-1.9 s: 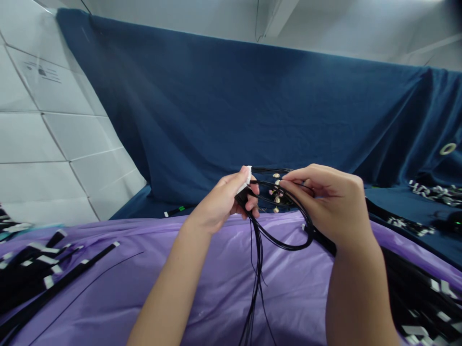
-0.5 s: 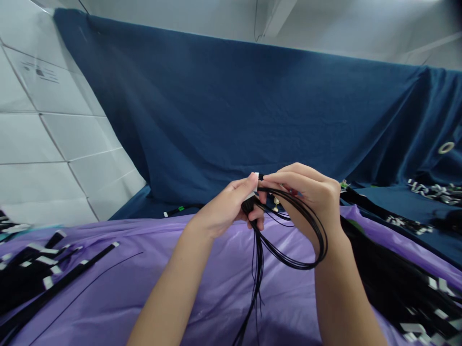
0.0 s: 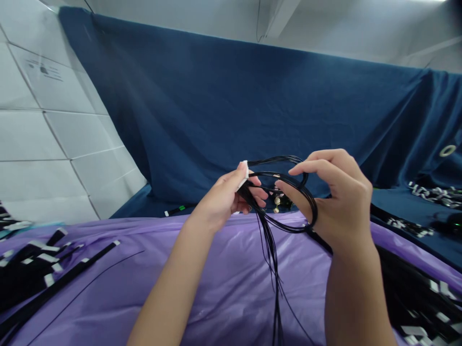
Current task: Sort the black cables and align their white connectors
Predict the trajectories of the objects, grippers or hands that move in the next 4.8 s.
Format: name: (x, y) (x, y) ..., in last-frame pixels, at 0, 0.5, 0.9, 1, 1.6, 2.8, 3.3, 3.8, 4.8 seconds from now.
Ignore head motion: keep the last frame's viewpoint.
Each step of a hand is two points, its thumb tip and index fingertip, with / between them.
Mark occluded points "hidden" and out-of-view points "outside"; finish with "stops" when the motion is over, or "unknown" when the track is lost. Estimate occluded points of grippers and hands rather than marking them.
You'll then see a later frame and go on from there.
left hand: (249, 159)/(258, 184) (242, 155)/(254, 180) (238, 151)/(253, 178) (238, 152)/(253, 178) (239, 153)/(254, 180) (234, 152)/(248, 174) (237, 152)/(251, 172) (236, 152)/(248, 172) (240, 156)/(252, 178)
right hand: (284, 182)/(289, 175) (271, 184)/(271, 187) (266, 179)/(284, 181) unknown

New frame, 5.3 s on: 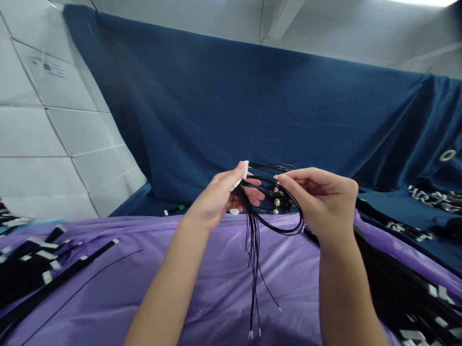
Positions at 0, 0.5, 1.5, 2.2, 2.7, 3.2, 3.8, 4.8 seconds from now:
black cable bundle with white connectors: (256, 209) (257, 208) (261, 213) (264, 204) (265, 205) (263, 204) (263, 202) (264, 207)
left hand: (247, 159)/(259, 185) (253, 164)/(262, 182) (259, 173)/(270, 192) (239, 154)/(256, 175) (244, 156)/(258, 180) (232, 151)/(251, 172) (233, 150)/(250, 169) (248, 159)/(260, 174)
right hand: (279, 178)/(281, 182) (282, 181)/(282, 190) (274, 182)/(270, 186) (273, 174)/(269, 180) (260, 180)/(264, 186) (261, 185)/(251, 193) (255, 189)/(249, 201) (253, 185)/(249, 192)

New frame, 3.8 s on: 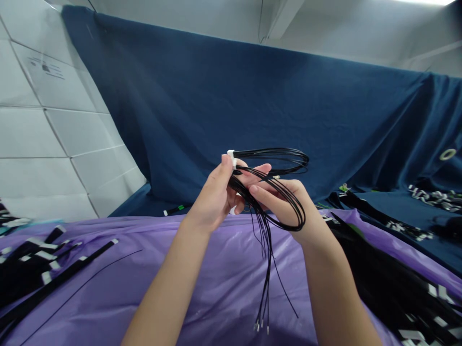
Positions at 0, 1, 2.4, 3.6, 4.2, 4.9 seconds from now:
black cable bundle with white connectors: (260, 202) (261, 206) (253, 203) (226, 197) (228, 195) (234, 198)
left hand: (229, 150)/(247, 169) (245, 159)/(257, 173) (237, 154)/(247, 170) (234, 162)/(239, 174) (204, 140)/(219, 160) (214, 145)/(228, 164)
right hand: (252, 189)/(246, 201) (250, 184)/(247, 192) (268, 191)/(270, 205) (275, 199)/(278, 210) (273, 188)/(271, 201) (291, 174)/(284, 176)

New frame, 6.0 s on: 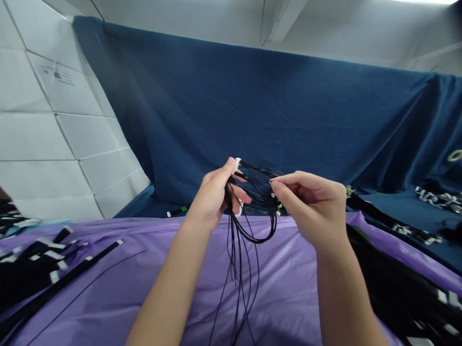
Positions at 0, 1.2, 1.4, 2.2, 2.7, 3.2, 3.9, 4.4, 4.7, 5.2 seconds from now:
black cable bundle with white connectors: (244, 210) (244, 212) (245, 212) (249, 211) (257, 217) (261, 222) (253, 209) (252, 203) (254, 204) (258, 208)
left hand: (235, 156)/(245, 180) (236, 159)/(247, 179) (234, 159)/(244, 178) (238, 156)/(248, 181) (255, 165)/(266, 193) (259, 169)/(262, 205) (235, 158)/(249, 182) (226, 154)/(242, 175) (233, 155)/(244, 176) (241, 159)/(254, 183)
right hand: (275, 188)/(272, 192) (279, 187)/(274, 194) (279, 187)/(274, 195) (283, 181)/(276, 189) (272, 183)/(266, 183) (268, 187)/(262, 188) (295, 181)/(296, 171) (280, 224)/(263, 218) (280, 230)/(282, 220) (377, 158)/(354, 163)

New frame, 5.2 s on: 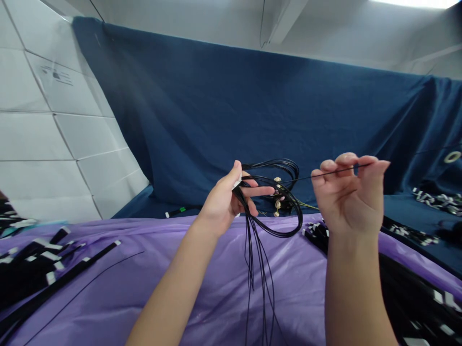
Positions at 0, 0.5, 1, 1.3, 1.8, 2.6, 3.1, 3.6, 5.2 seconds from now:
black cable bundle with white connectors: (256, 210) (253, 215) (255, 215) (255, 215) (257, 215) (259, 214) (260, 214) (260, 216) (261, 225)
left hand: (240, 160)/(253, 184) (241, 161)/(253, 190) (245, 162)/(256, 191) (244, 162)/(255, 190) (245, 162)/(255, 188) (245, 160)/(259, 188) (250, 164)/(261, 187) (251, 165)/(261, 191) (259, 174)/(264, 205)
right hand: (374, 161)/(351, 165) (303, 179)/(305, 182) (294, 201)/(300, 217) (291, 201)/(297, 217) (290, 207)/(292, 220) (296, 199)/(299, 213) (292, 201)/(294, 215) (282, 203)/(285, 215) (266, 196)/(262, 201)

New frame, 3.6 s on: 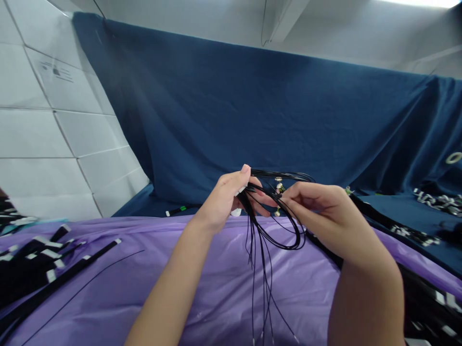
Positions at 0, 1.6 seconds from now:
left hand: (253, 163)/(263, 190) (261, 172)/(265, 205)
right hand: (284, 203)/(287, 215) (268, 195)/(263, 201)

